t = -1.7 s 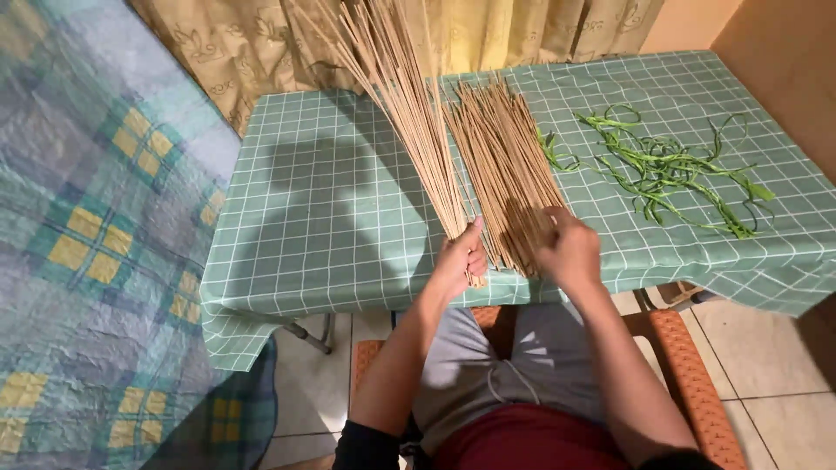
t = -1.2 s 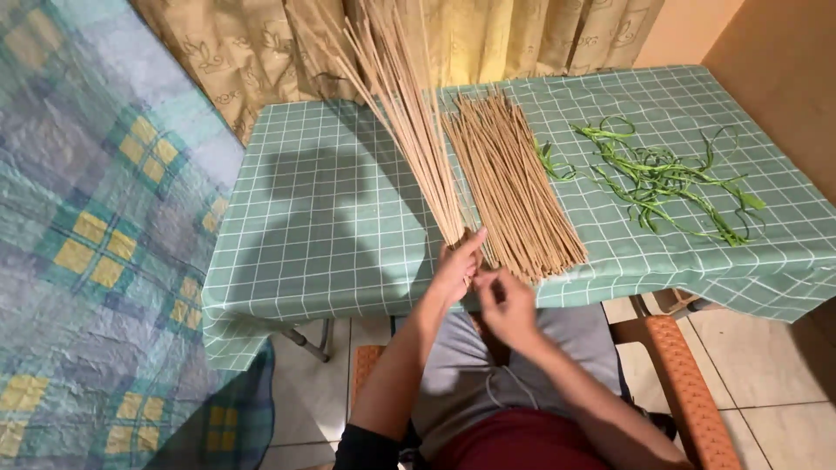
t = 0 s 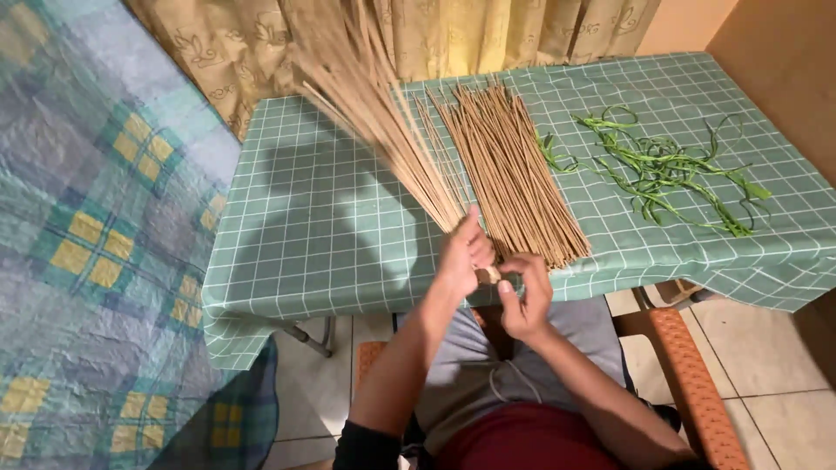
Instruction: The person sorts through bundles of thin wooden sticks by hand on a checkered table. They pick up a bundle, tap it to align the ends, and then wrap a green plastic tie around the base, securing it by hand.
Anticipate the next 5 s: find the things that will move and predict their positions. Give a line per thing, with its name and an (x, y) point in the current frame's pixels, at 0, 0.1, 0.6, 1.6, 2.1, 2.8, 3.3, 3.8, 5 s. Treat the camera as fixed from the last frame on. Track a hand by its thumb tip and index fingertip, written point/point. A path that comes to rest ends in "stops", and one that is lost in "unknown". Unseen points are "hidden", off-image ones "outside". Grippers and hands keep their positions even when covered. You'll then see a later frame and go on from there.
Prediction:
bundle of thin wooden sticks: (397, 150) (401, 156) (410, 153) (476, 176) (460, 136) (434, 134) (432, 132) (432, 130) (392, 156)
single thin wooden stick: hidden hidden hidden hidden hidden hidden (559, 167) (570, 145) hidden
left hand: (477, 202)/(475, 237) (489, 208)/(484, 243) (486, 235)/(471, 265) (532, 266)/(529, 280) (521, 202)/(510, 233) (486, 207)/(469, 233) (485, 204)/(468, 228) (480, 205)/(471, 232) (473, 200)/(477, 236)
right hand: (504, 276)/(499, 275) (506, 264)/(499, 259) (533, 234)/(544, 235) (556, 301)/(555, 294) (561, 263)/(548, 264) (569, 225)/(574, 221) (594, 225)/(591, 214) (589, 216)/(587, 200) (531, 242)/(512, 236)

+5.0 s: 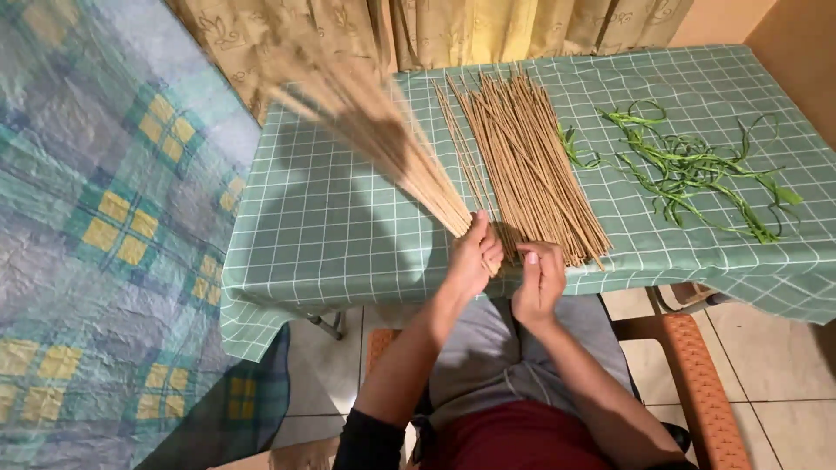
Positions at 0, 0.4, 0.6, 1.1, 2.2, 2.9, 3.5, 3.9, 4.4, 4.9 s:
bundle of thin wooden sticks: (400, 159) (433, 157) (442, 147) (494, 138) (379, 189) (384, 226) (377, 226) (410, 217) (405, 211) (394, 207)
green plastic tie: (573, 149) (573, 149) (573, 149) (573, 149) (573, 149) (573, 149) (578, 142) (561, 128) (508, 190) (524, 171)
left hand: (481, 207)/(484, 244) (504, 229)/(514, 240) (512, 236)/(511, 248) (533, 271)/(528, 272) (368, 154)/(378, 194) (523, 220)/(523, 223) (489, 216)/(495, 220) (507, 210)/(515, 205) (512, 205)/(522, 210) (471, 208)/(482, 216)
right hand: (538, 255)/(518, 247) (513, 247)/(510, 238) (484, 245)/(526, 202) (478, 193)/(509, 163) (551, 238)/(565, 226) (549, 254)/(550, 222) (594, 163)/(597, 161) (587, 136)/(584, 137) (541, 203)/(531, 199) (593, 171)/(586, 165)

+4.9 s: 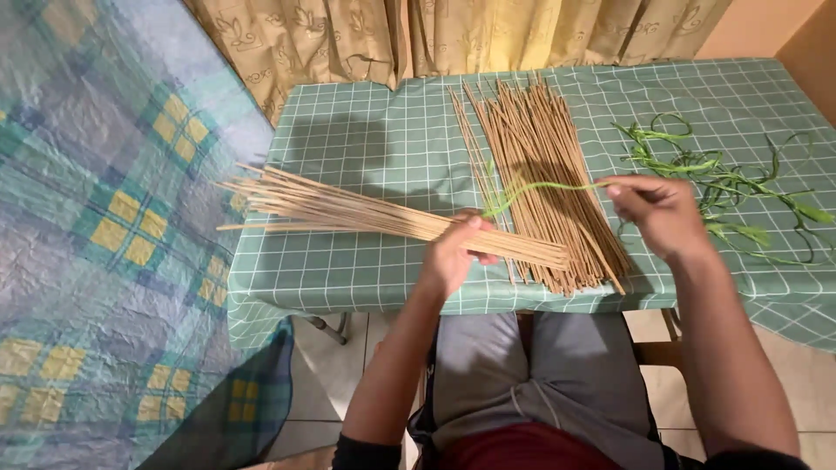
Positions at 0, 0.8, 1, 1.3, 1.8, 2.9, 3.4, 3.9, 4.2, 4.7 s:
bundle of thin wooden sticks: (398, 219) (402, 215) (395, 219) (420, 234) (412, 228) (409, 214) (393, 224) (416, 230) (376, 223) (379, 226)
green plastic tie: (536, 187) (499, 245) (519, 206) (560, 203) (522, 205) (547, 245) (538, 264) (534, 264) (515, 233) (533, 257)
left hand: (479, 223)/(489, 231) (497, 253)/(508, 257) (483, 237)/(496, 241) (511, 223)/(529, 219) (511, 215)/(520, 219) (537, 246)/(544, 233) (526, 254)/(530, 266) (520, 254)/(529, 260) (507, 232)/(508, 230) (512, 247)/(519, 241)
right hand: (609, 190)/(601, 182) (511, 245)/(498, 246) (553, 223)/(537, 225) (566, 227)/(551, 229) (535, 259)/(526, 262) (566, 245)/(561, 245) (569, 239)/(556, 239) (568, 258)/(552, 252) (561, 262)/(551, 263) (575, 246)/(565, 249)

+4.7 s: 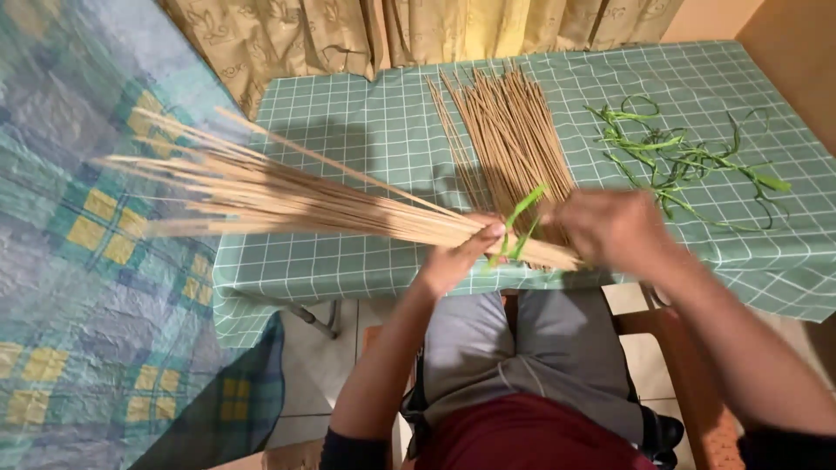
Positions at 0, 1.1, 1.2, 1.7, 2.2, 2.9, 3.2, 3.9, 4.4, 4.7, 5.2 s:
bundle of thin wooden sticks: (366, 213) (395, 215) (383, 227) (365, 228) (383, 226) (344, 202) (351, 239) (340, 239) (340, 241) (340, 249) (349, 248)
green plastic tie: (516, 235) (519, 250) (508, 232) (497, 226) (493, 220) (505, 225) (506, 215) (498, 223) (493, 224) (493, 222) (483, 241)
left hand: (495, 227)/(502, 220) (498, 238)/(507, 235) (485, 224)/(497, 221) (479, 221)/(483, 216) (473, 220)/(475, 214) (486, 226)/(483, 219) (493, 231)/(488, 220) (496, 231)/(489, 227) (490, 225)/(493, 224) (492, 224)/(497, 222) (480, 236)/(487, 231)
right hand: (555, 222)/(546, 226) (553, 255)/(541, 255) (531, 287)/(514, 280) (515, 282)/(502, 272) (513, 277)/(501, 272) (503, 231)/(499, 232) (507, 232)/(523, 218) (499, 234)/(496, 230) (495, 232)/(529, 206) (496, 230)/(498, 224) (499, 247)/(484, 238)

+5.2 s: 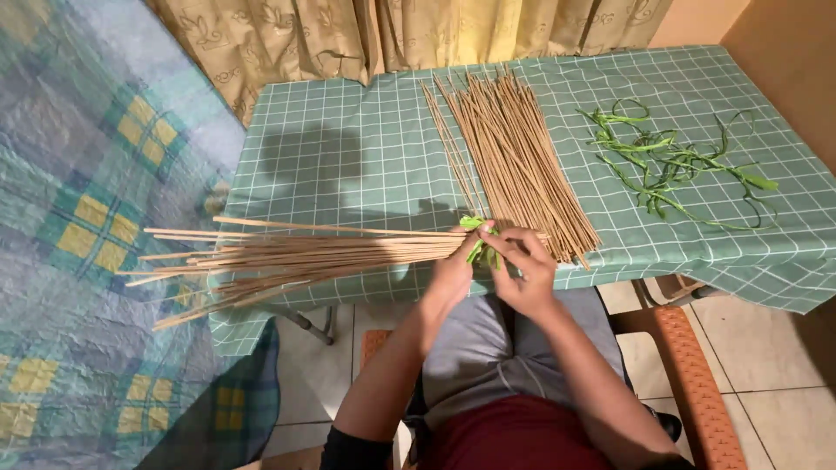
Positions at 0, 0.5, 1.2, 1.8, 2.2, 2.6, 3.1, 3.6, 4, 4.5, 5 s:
bundle of thin wooden sticks: (346, 251) (347, 250) (342, 251) (329, 240) (332, 234) (330, 233) (327, 229) (310, 231) (306, 231) (308, 230) (300, 226)
green plastic tie: (481, 242) (480, 239) (479, 228) (471, 213) (479, 217) (476, 217) (475, 217) (471, 217) (462, 216) stops
left hand: (478, 237)/(484, 232) (481, 237)/(485, 233) (487, 225)/(490, 220) (482, 212)/(483, 210) (493, 217)/(491, 215) (489, 216)/(489, 213) (486, 213)/(489, 211) (484, 215)/(481, 219) (476, 215)/(470, 223) (471, 215)/(472, 215) (480, 220)/(476, 221)
right hand: (497, 247)/(482, 238) (500, 245)/(481, 237) (493, 241)/(486, 238) (484, 225)/(488, 214) (488, 226)/(491, 217) (489, 224)/(491, 219) (488, 223)/(492, 217) (479, 223)/(485, 222) stops

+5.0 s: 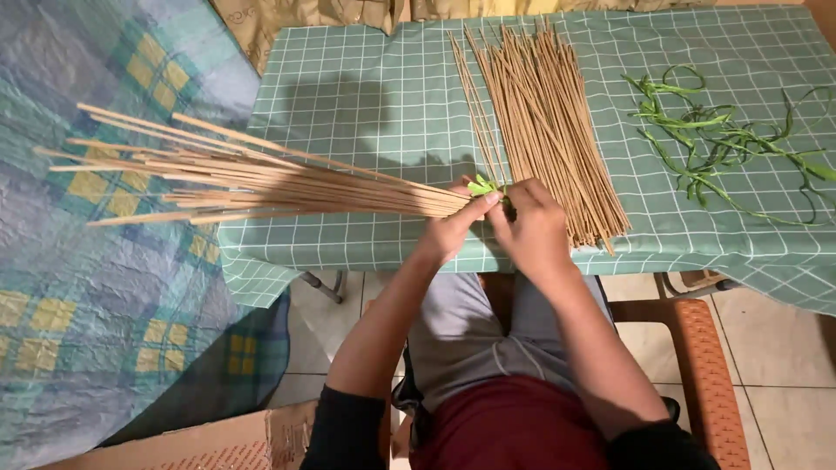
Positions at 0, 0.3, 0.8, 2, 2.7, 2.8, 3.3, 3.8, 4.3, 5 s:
bundle of thin wooden sticks: (311, 187) (312, 183) (327, 171) (372, 148) (657, 94) (663, 106) (657, 130) (654, 139) stops
green plastic tie: (486, 191) (484, 190) (488, 208) (504, 222) (690, 189) (698, 194) (696, 187) (687, 194) stops
left hand: (504, 195)/(499, 195) (494, 193)/(491, 196) (490, 193)/(483, 193) (501, 195)/(480, 193) (495, 202)/(493, 183) (494, 199)/(493, 182) (480, 198)/(480, 188) (477, 192)/(477, 181) (477, 191)/(480, 187) (467, 177)/(492, 186)
right hand: (498, 198)/(503, 198) (498, 202)/(504, 201) (497, 216)/(499, 210) (494, 250)/(501, 189) (648, 211)/(680, 172) (655, 217)/(677, 187) (668, 210)/(679, 191) (603, 208)/(609, 206) (632, 207)/(631, 207) (538, 203)/(544, 204)

